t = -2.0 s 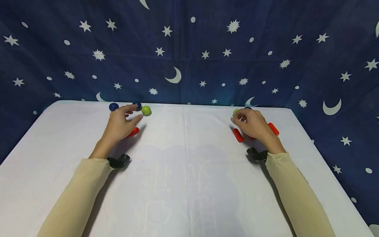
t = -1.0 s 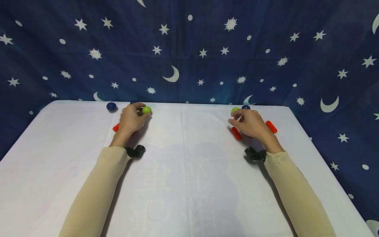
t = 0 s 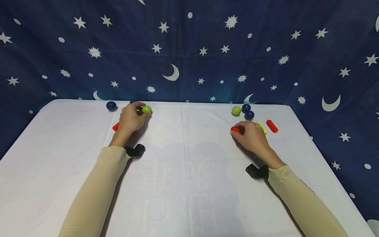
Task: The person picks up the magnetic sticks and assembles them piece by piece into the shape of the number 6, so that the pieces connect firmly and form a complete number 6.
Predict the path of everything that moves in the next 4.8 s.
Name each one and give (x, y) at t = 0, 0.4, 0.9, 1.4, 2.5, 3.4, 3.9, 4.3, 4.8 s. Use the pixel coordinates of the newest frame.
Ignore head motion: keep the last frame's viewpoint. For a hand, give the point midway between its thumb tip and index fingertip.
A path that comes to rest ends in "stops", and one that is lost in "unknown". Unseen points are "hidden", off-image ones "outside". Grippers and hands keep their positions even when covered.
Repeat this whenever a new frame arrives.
green magnetic ball: (147, 110) (147, 110) (158, 109) (172, 108) stops
red magnetic stick: (236, 130) (235, 130) (234, 130) (234, 130) (234, 130) (213, 112) (195, 106) (188, 106) (186, 107)
left hand: (147, 109) (147, 109) (159, 108) (173, 107) stops
right hand: (236, 130) (233, 129) (231, 129) (231, 129) (232, 129) (211, 113) (193, 105) (186, 105) (184, 106)

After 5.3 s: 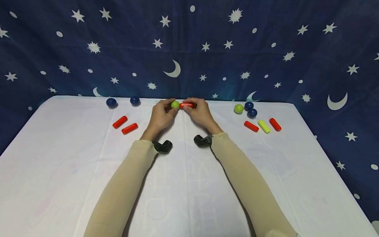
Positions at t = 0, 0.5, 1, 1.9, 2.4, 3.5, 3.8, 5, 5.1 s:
green magnetic ball: (239, 109) (239, 109) (239, 109) (239, 109) (239, 109) (236, 108) (233, 105) (205, 104) (203, 104)
right hand: (184, 104) (185, 104) (190, 102) (221, 96) (236, 99) (235, 108) (232, 105) (206, 102) (204, 102)

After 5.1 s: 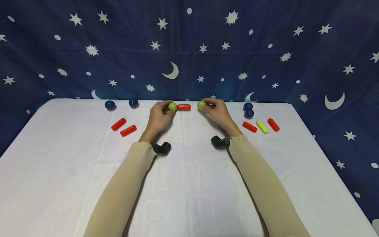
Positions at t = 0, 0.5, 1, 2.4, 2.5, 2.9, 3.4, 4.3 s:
green magnetic ball: (201, 105) (196, 106) stops
left hand: (174, 105) (174, 105) (174, 105) (173, 104) (172, 104) (163, 101) (142, 110) (134, 128)
right hand: (202, 103) (198, 104) (196, 104) stops

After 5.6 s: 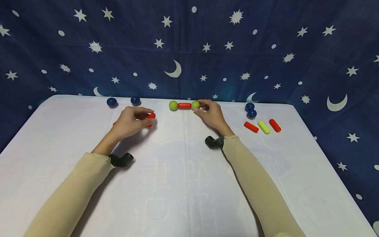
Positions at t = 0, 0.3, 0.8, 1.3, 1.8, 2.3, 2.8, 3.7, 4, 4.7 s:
red magnetic stick: (150, 120) (163, 118) (172, 115) stops
left hand: (153, 117) (166, 114) (174, 109) (174, 109) (174, 108) (174, 109) (168, 106) (139, 95) (137, 95) (138, 100)

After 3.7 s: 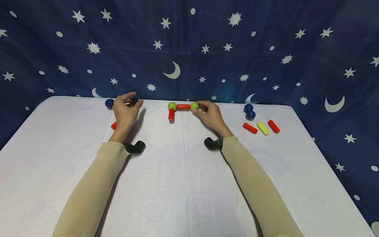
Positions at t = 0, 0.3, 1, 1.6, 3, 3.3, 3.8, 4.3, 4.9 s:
blue magnetic ball: (134, 101) (134, 101) (137, 103) (145, 100) (166, 125) (167, 125) stops
left hand: (138, 96) (136, 97) (137, 101) (147, 99) (167, 126) (167, 126) stops

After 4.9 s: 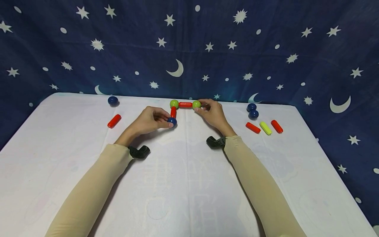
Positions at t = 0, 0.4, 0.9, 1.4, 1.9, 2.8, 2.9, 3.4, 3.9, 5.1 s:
red magnetic stick: (114, 121) (114, 121) (114, 121) (114, 121) (114, 121) (115, 120) (115, 120) (129, 117) (149, 121) (172, 134)
left hand: (172, 122) (173, 123) (169, 120) (140, 104) (122, 105) (120, 120) (119, 119) (133, 114) (152, 117) (175, 131)

